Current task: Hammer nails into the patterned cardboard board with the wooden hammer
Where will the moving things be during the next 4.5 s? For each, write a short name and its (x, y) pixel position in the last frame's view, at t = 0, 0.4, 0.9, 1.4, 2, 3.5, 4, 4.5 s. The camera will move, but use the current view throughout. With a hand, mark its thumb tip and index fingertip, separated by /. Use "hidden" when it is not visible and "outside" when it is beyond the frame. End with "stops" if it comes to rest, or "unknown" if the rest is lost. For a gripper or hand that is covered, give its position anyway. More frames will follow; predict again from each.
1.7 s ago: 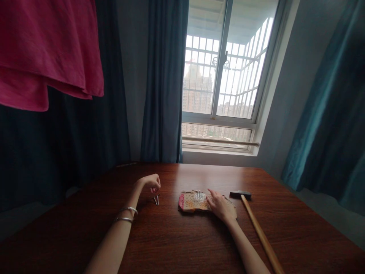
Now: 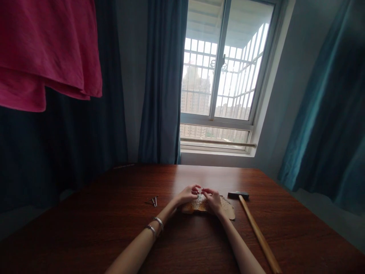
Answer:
left hand: (197, 198)/(202, 189) (198, 197)/(199, 194) (199, 197)/(200, 196) stops
right hand: (203, 191)/(201, 191) (202, 193)/(199, 193) (202, 194)/(199, 194) (202, 194)/(199, 194) (201, 197)/(200, 197) (251, 212)/(255, 209) (254, 237)/(257, 237) (258, 232)/(259, 225)

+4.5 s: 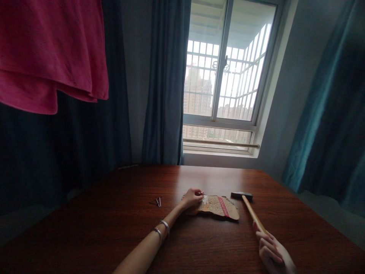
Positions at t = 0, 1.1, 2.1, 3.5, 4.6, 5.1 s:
wooden-handled hammer: (255, 218) (221, 206) (218, 208) stops
right hand: (263, 234)/(264, 227) (226, 225)/(225, 210) (225, 226)/(223, 211) (224, 224)/(221, 208) stops

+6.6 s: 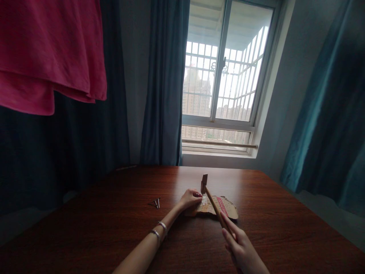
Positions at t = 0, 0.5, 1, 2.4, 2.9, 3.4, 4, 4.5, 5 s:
wooden-handled hammer: (216, 210) (216, 208) (216, 211) (257, 216) (259, 219) (262, 223) stops
left hand: (201, 198)/(202, 199) (203, 198)/(201, 200) (203, 199)/(201, 201) (194, 183)/(198, 188) (190, 183)/(195, 187) (190, 183)/(195, 187) (190, 183)/(195, 187) (189, 182)/(188, 187) (156, 201)/(155, 200)
right hand: (223, 228)/(221, 211) (223, 227)/(220, 211) (222, 229)/(219, 213) (262, 235)/(266, 235) (267, 239)/(265, 231) (274, 247)/(273, 247) (219, 197)/(217, 197) (214, 200)/(211, 198) (214, 200)/(211, 198)

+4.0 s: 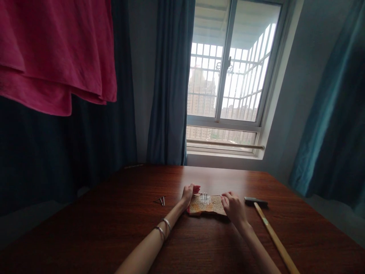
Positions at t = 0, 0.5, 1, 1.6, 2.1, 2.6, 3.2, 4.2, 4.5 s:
small metal nail: (157, 202) hidden hidden (161, 199) (200, 194) (209, 196) (211, 190) (208, 195) (208, 195)
left hand: (194, 183)/(199, 187) (193, 181)/(193, 186) (161, 198)/(160, 197) (163, 199)/(164, 201) (200, 193)/(200, 193) (210, 194)/(209, 195) (201, 183)/(203, 184) (208, 193)/(208, 193) (207, 194)/(208, 193)
right hand: (224, 197)/(221, 197) (218, 200)/(216, 198) (218, 200)/(216, 198) (218, 200)/(215, 198) (214, 197)/(210, 194) (211, 198)/(208, 193) (212, 188)/(210, 188) (212, 194)/(208, 193) (212, 195)/(208, 193)

